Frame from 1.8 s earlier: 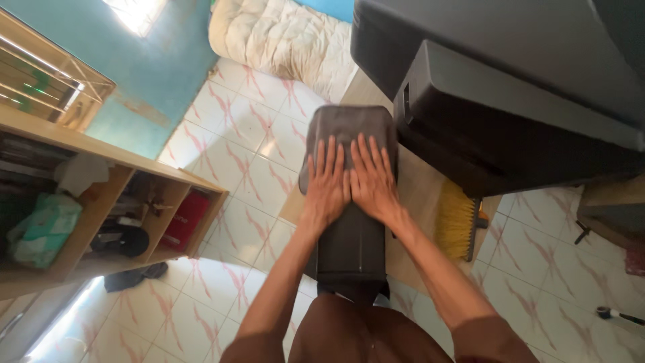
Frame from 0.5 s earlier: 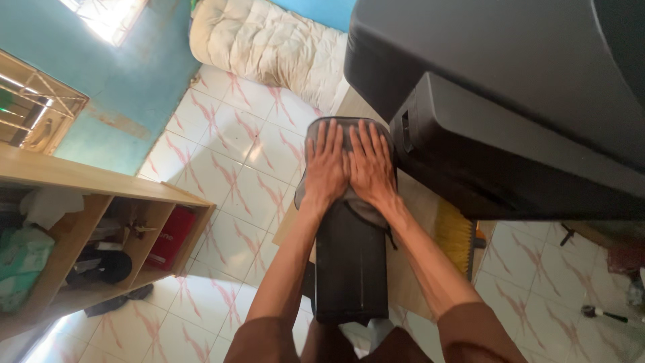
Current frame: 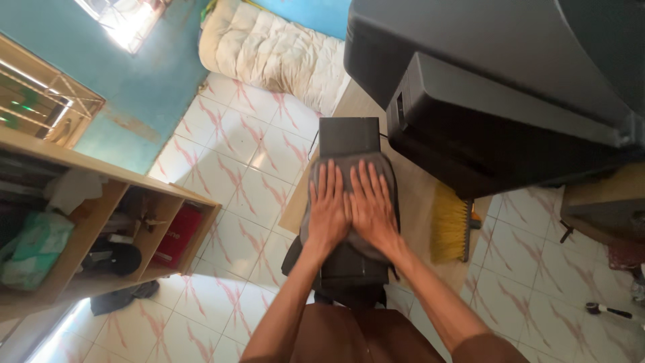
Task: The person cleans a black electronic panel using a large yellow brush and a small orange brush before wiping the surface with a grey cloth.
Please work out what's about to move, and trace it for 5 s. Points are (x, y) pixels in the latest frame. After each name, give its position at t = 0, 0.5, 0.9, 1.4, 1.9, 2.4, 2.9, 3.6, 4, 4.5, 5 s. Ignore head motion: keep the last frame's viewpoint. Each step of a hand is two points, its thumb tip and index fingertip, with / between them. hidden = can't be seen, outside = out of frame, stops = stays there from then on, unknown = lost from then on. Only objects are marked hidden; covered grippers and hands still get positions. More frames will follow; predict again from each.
grey cleaning cloth: (350, 204) (349, 266) (344, 200) (340, 139) (348, 241) (338, 244) (334, 168) (336, 255) (337, 253) (327, 184) (315, 179)
left hand: (347, 199)/(336, 170) (343, 266)/(333, 236) (340, 195)/(329, 166) (337, 134)/(326, 108) (335, 234)/(322, 207) (326, 232)/(318, 213) (323, 160)/(327, 149) (336, 248)/(328, 230) (332, 237)/(327, 223) (340, 171)/(321, 149) (318, 168)/(316, 159)
right hand: (350, 197)/(355, 169) (348, 269)/(349, 239) (344, 194)/(344, 167) (342, 133)/(346, 108) (340, 236)/(343, 206) (330, 240)/(321, 211) (318, 162)/(305, 139) (317, 262)/(311, 251) (334, 238)/(326, 218) (339, 179)/(336, 157) (304, 166)/(301, 134)

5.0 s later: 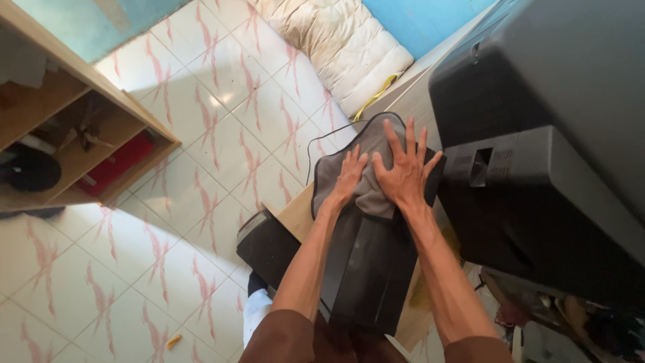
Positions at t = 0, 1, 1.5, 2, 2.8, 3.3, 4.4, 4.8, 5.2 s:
grey cleaning cloth: (363, 171) (341, 205) (329, 249) (402, 285) (373, 259) (369, 233) (381, 283) (366, 246) (344, 275)
left hand: (362, 160)/(356, 148) (344, 215)/(347, 196) (311, 244)/(327, 236) (424, 305)/(438, 281) (367, 293)/(366, 281) (346, 284)/(347, 277) (385, 255)/(395, 227) (375, 242)/(383, 213) (377, 238)/(384, 208)
right hand: (374, 157)/(389, 123) (347, 197)/(354, 168) (321, 258)/(333, 234) (438, 307)/(459, 290) (402, 280)/(375, 256) (396, 258)/(374, 240) (393, 265)/(406, 240) (367, 238)/(366, 222) (357, 264)/(362, 247)

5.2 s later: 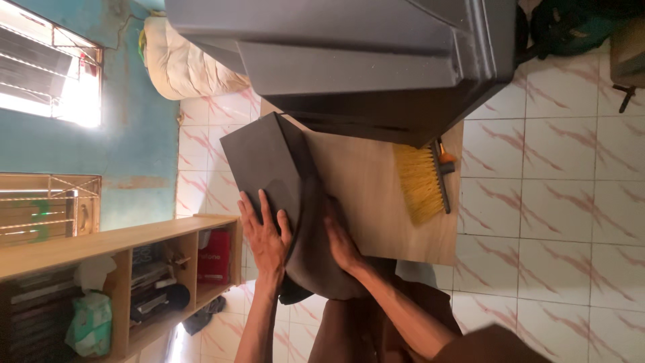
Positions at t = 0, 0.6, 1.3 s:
grey cleaning cloth: (319, 242) (318, 224) (289, 154)
right hand: (320, 227)/(324, 207) (300, 205)/(303, 186) (275, 142)/(277, 126)

